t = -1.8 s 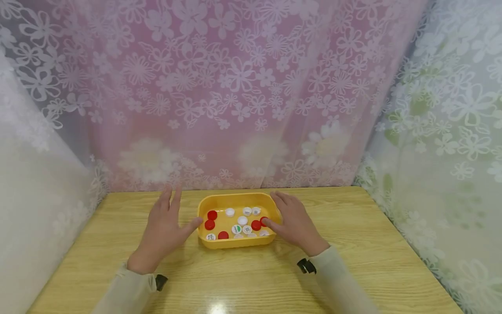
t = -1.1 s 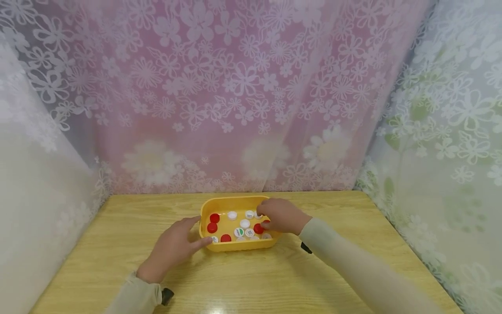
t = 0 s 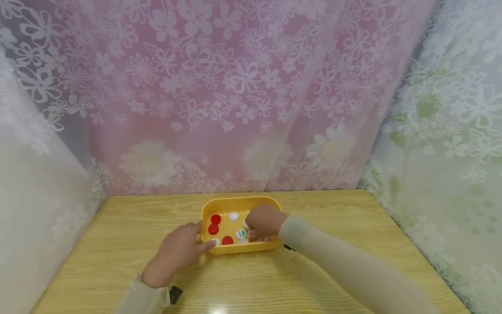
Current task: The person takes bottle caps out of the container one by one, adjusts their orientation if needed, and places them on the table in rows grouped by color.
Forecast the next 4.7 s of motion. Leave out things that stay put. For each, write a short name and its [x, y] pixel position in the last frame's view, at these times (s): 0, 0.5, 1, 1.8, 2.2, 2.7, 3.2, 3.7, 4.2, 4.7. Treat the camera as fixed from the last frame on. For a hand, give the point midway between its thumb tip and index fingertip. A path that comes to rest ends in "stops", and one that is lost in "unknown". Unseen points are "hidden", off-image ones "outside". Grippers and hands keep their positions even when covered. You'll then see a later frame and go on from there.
white bottle cap with QR code: [252, 235] hidden hidden [230, 257] [223, 284] [205, 288] [205, 286] [206, 288] [200, 286] [200, 286]
right hand: [258, 236] [257, 237] [259, 231] [238, 258] [229, 285] [213, 289] [214, 287] [218, 292] [213, 299] [214, 298]

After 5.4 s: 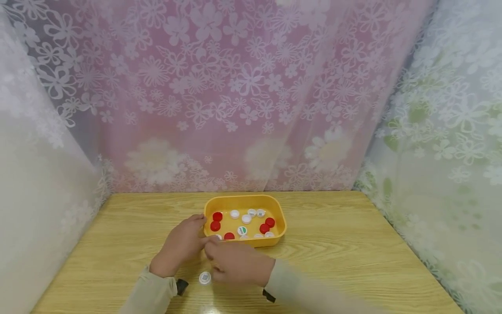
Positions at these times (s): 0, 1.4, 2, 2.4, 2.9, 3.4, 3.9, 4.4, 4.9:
white bottle cap with green logo: [242, 231] hidden hidden hidden hidden hidden [230, 222] [230, 239] [223, 271]
right hand: [219, 261] [246, 228] [230, 237] [228, 238] [228, 238] [233, 232] [234, 224] [233, 241] [227, 271]

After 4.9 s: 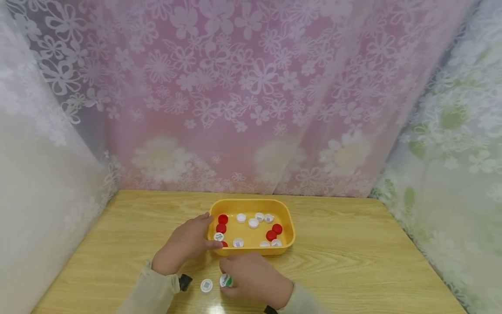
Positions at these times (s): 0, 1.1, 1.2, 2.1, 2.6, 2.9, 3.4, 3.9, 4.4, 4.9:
white bottle cap with QR code: [269, 217] [269, 217] [269, 217] hidden hidden hidden hidden hidden [268, 201] [255, 242]
right hand: [230, 282] [228, 288] [229, 289] [266, 213] [273, 218] [274, 217] [274, 220] [274, 220] [271, 205] [257, 239]

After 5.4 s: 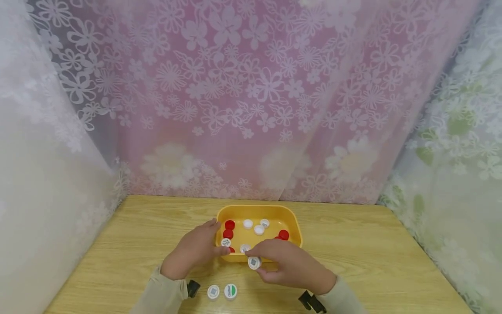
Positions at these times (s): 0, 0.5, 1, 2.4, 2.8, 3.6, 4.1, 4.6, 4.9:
white bottle cap with QR code: [254, 262] [252, 279] [251, 289] stops
left hand: [232, 236] [228, 232] [220, 234] [224, 221] [224, 222] stops
right hand: [255, 262] [256, 280] [256, 292] [256, 293] [270, 251] [269, 230] [265, 233] [262, 233] [257, 225]

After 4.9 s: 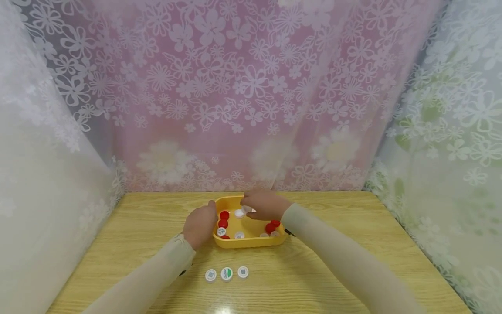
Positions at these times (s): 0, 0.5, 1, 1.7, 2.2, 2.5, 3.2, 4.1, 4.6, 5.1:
plain white bottle cap: [249, 209] [255, 253] [259, 282] [256, 274] stops
right hand: [249, 213] [259, 254] [263, 286] [260, 276] [258, 275] [260, 273] [259, 228] [261, 215] [259, 216] [261, 220]

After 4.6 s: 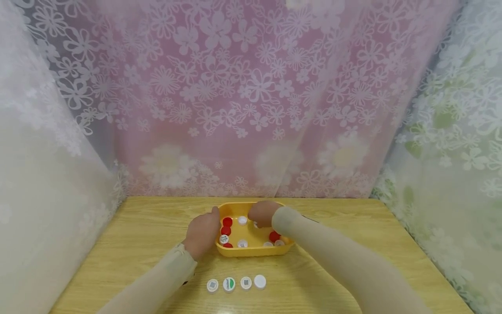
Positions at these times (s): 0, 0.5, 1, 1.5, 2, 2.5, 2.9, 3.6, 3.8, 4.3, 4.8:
white bottle cap with QR code: [256, 224] hidden hidden hidden hidden [264, 230] [276, 284] stops
right hand: [263, 223] [264, 227] [264, 228] [264, 227] [264, 226] [267, 234] [279, 283] [280, 284] [279, 278] [262, 225] [252, 219]

